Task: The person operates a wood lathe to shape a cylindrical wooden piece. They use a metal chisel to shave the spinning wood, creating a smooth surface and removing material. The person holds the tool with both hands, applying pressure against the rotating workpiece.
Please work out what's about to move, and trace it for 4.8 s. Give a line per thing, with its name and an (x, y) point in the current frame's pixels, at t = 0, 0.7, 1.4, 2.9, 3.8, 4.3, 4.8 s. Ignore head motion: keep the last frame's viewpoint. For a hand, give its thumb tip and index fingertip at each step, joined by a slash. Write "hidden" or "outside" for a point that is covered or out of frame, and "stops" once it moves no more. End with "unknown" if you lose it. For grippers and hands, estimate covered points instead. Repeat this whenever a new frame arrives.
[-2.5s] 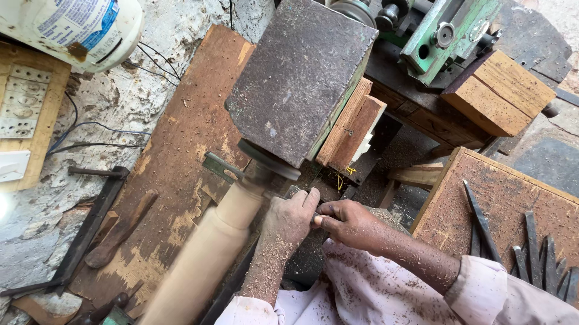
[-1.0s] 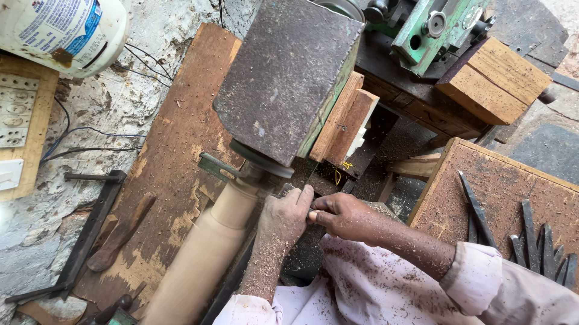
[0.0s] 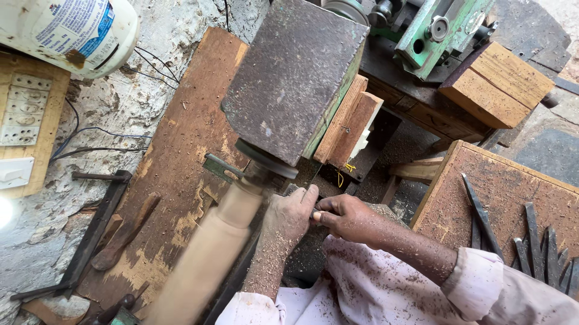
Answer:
flat metal chisel: (312, 209) (312, 205) (312, 206) (309, 204) (310, 205) (322, 211) (451, 236)
left hand: (311, 210)/(313, 189) (316, 209)/(313, 191) (314, 207)/(313, 188) (311, 204)/(310, 186) (310, 204)/(311, 185) (329, 212)/(327, 187) (348, 259)/(355, 240)
right hand: (313, 216)/(314, 220) (314, 213)/(315, 217) (314, 213)/(314, 218) (310, 211)/(312, 217) (311, 211)/(312, 217) (324, 215)/(323, 216) (465, 256)/(464, 244)

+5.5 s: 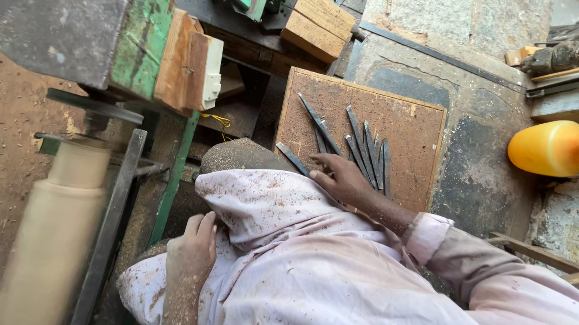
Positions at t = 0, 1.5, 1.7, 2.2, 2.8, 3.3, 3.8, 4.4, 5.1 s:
flat metal chisel: (301, 167) (295, 216) stops
left hand: (217, 228)/(210, 214) (309, 272)/(300, 262) (313, 292)/(304, 281) outside/(276, 321) (318, 309)/(313, 292) (243, 227)/(239, 218) (291, 239)/(294, 243) (293, 258)/(295, 247) (295, 251)/(291, 244)
right hand: (310, 180)/(309, 163) (356, 242)/(351, 239) (354, 260)/(344, 258) (362, 267)/(354, 264) (345, 258)/(330, 239) (316, 200)/(309, 176) (316, 176)/(308, 165) (322, 196)/(313, 176) (376, 248)/(367, 213)

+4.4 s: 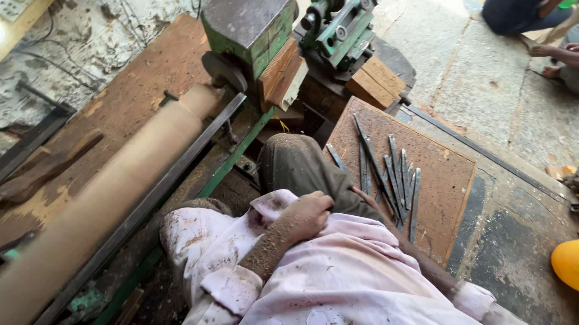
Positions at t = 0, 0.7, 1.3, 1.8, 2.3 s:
small round white and blue case: hidden (403, 236) (310, 154) (274, 147) (268, 157)
left hand: (328, 211)/(330, 207) (331, 207)/(327, 205) (292, 158)/(291, 142) (266, 158)/(268, 144) (260, 158)/(267, 158)
right hand: (356, 202)/(351, 186) (397, 249)/(393, 224) (317, 173)/(301, 135) (293, 153)/(277, 120) (282, 158)/(266, 144)

